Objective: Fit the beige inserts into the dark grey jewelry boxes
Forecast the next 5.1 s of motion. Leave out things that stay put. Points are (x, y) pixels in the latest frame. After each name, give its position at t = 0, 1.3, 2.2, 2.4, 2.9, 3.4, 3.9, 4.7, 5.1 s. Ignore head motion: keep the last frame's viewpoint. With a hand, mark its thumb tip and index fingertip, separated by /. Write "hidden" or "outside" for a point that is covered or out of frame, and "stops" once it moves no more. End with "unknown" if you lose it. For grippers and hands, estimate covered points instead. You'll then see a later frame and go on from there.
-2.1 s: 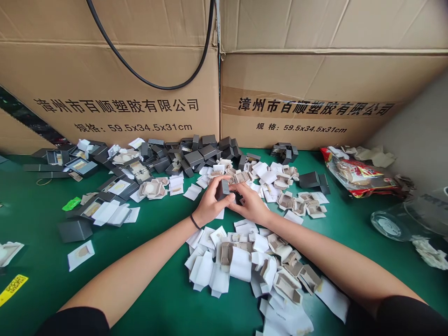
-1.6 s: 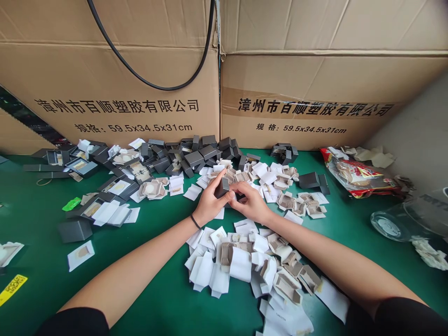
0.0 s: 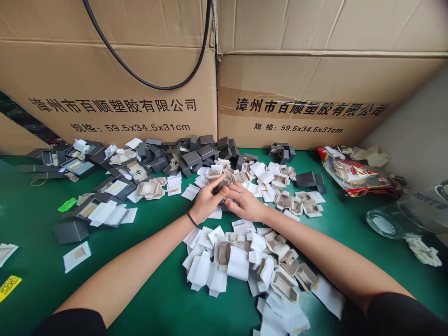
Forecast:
dark grey jewelry box: (221, 189) (220, 186) (222, 189) (221, 186) (228, 177) (232, 177) (233, 180) (241, 192) (236, 182)
left hand: (228, 188)/(226, 173) (224, 186)/(223, 171) (224, 191)/(217, 167) (225, 188)/(220, 169) (226, 187)/(220, 169) (228, 191)/(223, 172) (228, 196)/(221, 173) (232, 204)/(233, 181) (229, 198)/(228, 173)
right hand: (225, 202)/(224, 204) (228, 207)/(222, 194) (227, 204)/(225, 196) (229, 200)/(227, 190) (232, 190)/(234, 188) (232, 194)/(235, 190) (231, 195)/(232, 196) (233, 196)/(237, 198) (231, 197)/(231, 184)

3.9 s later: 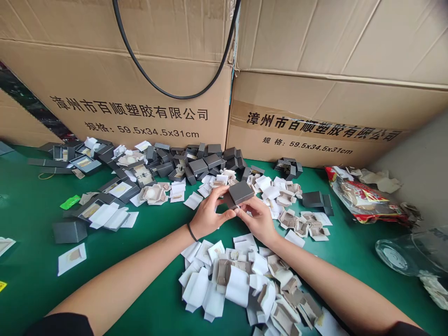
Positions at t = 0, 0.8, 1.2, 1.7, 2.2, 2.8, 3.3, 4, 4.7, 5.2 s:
dark grey jewelry box: (239, 194) (247, 208) (242, 197) (246, 200) (225, 194) (214, 165) hidden hidden hidden hidden
dark grey jewelry box: hidden hidden hidden hidden hidden hidden hidden (177, 169) (220, 195) (231, 203)
left hand: (233, 210)/(228, 186) (236, 219)/(240, 196) (233, 212)/(236, 188) (235, 214)/(239, 192) (226, 200)/(225, 180) (219, 174)/(214, 157) (192, 169)/(192, 156) (182, 177)/(181, 165) (219, 184)/(225, 186) (226, 197)/(227, 187)
right hand: (236, 210)/(237, 211) (238, 210)/(242, 213) (237, 212)/(236, 197) (237, 210)/(238, 196) (240, 204)/(243, 185) (241, 206)/(237, 189) (240, 206)/(235, 193) (239, 207)/(234, 195) (243, 201)/(237, 198) (238, 205)/(237, 196)

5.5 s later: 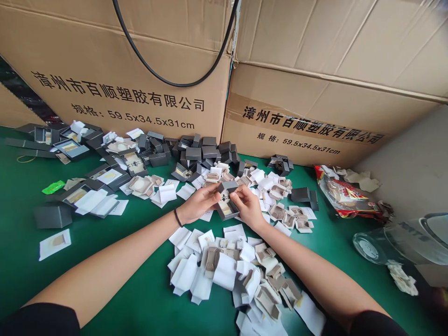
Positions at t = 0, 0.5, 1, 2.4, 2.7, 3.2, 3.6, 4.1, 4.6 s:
dark grey jewelry box: (227, 200) (215, 190) (215, 193) (225, 201) (224, 201) (223, 201) (219, 197) stops
white and beige folded insert: hidden (236, 196) (229, 191) (224, 202) (223, 203) (221, 201) (218, 192) stops
left hand: (222, 194)/(229, 185) (209, 178)/(222, 181) (209, 181)/(223, 184) (226, 207)/(232, 187) (223, 210)/(233, 187) (222, 209)/(230, 187) (221, 200)/(224, 182) (220, 187)/(223, 182) (223, 193)/(222, 183)
right hand: (232, 193)/(234, 197) (239, 198)/(235, 202) (232, 196)/(235, 188) (230, 202)/(225, 203) (229, 203)/(224, 203) (231, 205)/(225, 204) (220, 211)/(218, 201) (217, 214)/(216, 205) (217, 214)/(217, 206)

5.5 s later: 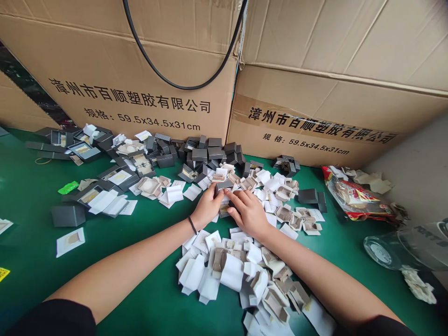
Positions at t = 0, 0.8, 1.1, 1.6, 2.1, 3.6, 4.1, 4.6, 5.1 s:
right hand: (227, 209)/(225, 191) (228, 207)/(223, 194) (231, 206)/(224, 197) (227, 209)/(223, 203) (223, 220)/(225, 204) (230, 208)/(226, 197) (236, 197)/(232, 192) (251, 189)/(241, 187) (246, 188)/(254, 167)

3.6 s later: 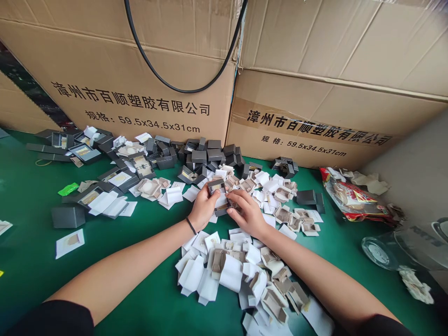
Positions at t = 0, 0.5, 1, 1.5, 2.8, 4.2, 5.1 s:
dark grey jewelry box: (219, 197) (217, 194) (217, 194) (216, 195) (217, 195) (218, 195) (205, 184)
left hand: (222, 189)/(222, 183) (221, 189)/(223, 184) (221, 189)/(222, 183) (221, 189)/(223, 184) (222, 189)/(223, 184) (223, 190)/(224, 184) (208, 182)/(213, 178)
right hand: (229, 209)/(225, 198) (235, 198)/(232, 193) (250, 190)/(240, 188) (246, 189)/(253, 169) (247, 189)/(245, 180) (246, 195)/(241, 185) (230, 207)/(223, 199)

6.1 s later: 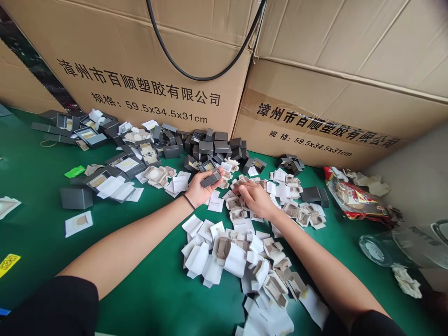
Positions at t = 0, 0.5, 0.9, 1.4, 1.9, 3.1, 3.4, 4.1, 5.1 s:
dark grey jewelry box: (209, 174) (216, 177) (221, 181) (227, 186) (231, 191) (233, 193) (234, 193) (235, 196) (224, 182)
white and beige folded insert: hidden hidden (240, 189) (244, 185) (238, 187) (236, 189) (235, 189) (234, 196) (223, 180)
left hand: (213, 172)/(220, 167) (222, 175)/(227, 172) (227, 176)/(229, 171) (229, 185)/(230, 171) (230, 187)/(235, 175) (232, 191)/(237, 182) (231, 191)/(236, 182) (235, 194)/(240, 185) (228, 176)/(228, 171)
right hand: (238, 188)/(232, 194) (233, 200)/(230, 191) (240, 192)/(241, 192) (248, 190)/(246, 187) (246, 190)/(243, 189) (240, 193)/(233, 191) (240, 193)/(233, 190) (246, 189)/(244, 185) (226, 205)/(229, 190)

